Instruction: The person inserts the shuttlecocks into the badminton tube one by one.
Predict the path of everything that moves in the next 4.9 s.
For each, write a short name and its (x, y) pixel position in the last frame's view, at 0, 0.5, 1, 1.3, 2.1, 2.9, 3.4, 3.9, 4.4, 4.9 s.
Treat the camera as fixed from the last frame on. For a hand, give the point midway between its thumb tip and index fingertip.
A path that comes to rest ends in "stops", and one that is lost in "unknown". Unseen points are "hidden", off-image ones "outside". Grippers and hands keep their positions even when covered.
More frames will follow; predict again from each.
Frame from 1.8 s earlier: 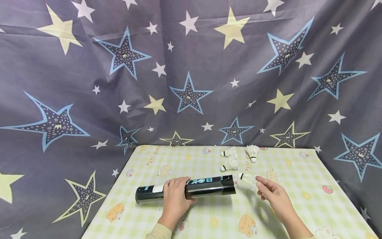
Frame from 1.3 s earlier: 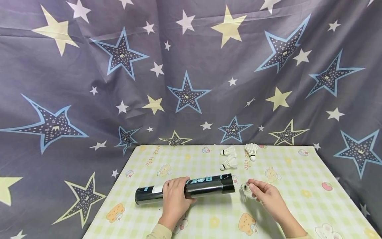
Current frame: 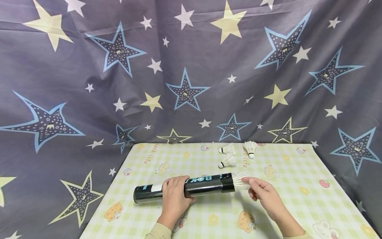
black badminton tube: (184, 189) (186, 189) (187, 188) (187, 190) (189, 194) (185, 181) (185, 182) stops
white feather shuttlecock: (227, 162) (227, 162) (227, 162) (227, 162) (227, 162) (234, 167) (245, 173) (237, 179) hidden hidden
left hand: (188, 187) (189, 187) (191, 187) (191, 188) (192, 192) (188, 179) (188, 181) (189, 183) stops
right hand: (240, 178) (231, 182) (224, 191) (221, 193) (229, 203) (225, 161) (247, 168) (232, 175) (228, 181) (219, 187)

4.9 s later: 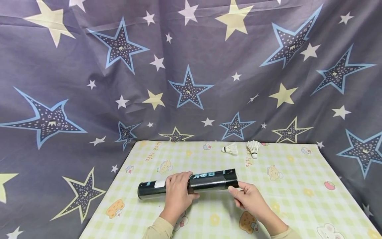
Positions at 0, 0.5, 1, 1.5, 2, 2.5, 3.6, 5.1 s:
white feather shuttlecock: (254, 149) (254, 149) (254, 149) (254, 150) (252, 149) (250, 148) (271, 180) hidden
right hand: (222, 187) (221, 190) (246, 173) (255, 147) (249, 144) (248, 145) (274, 180) (228, 189)

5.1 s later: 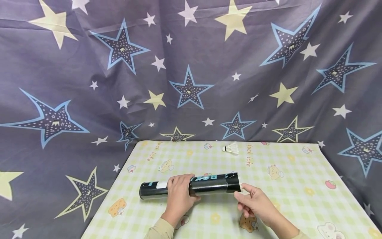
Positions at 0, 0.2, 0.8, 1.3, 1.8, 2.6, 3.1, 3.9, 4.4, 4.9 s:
white feather shuttlecock: (230, 148) (230, 148) (230, 148) (230, 148) (230, 148) (230, 151) (248, 166) hidden hidden hidden
right hand: (229, 188) (225, 188) (223, 194) (245, 168) (234, 151) (228, 152) (249, 166) (241, 192) (235, 192) (224, 195)

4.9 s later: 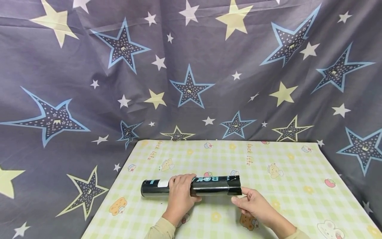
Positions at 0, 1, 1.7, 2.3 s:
black badminton tube: (192, 187) (186, 174) (192, 168) (193, 168)
left hand: (195, 186) (190, 171) (198, 167) (193, 165)
right hand: (224, 193) (249, 178) (259, 181) (258, 183)

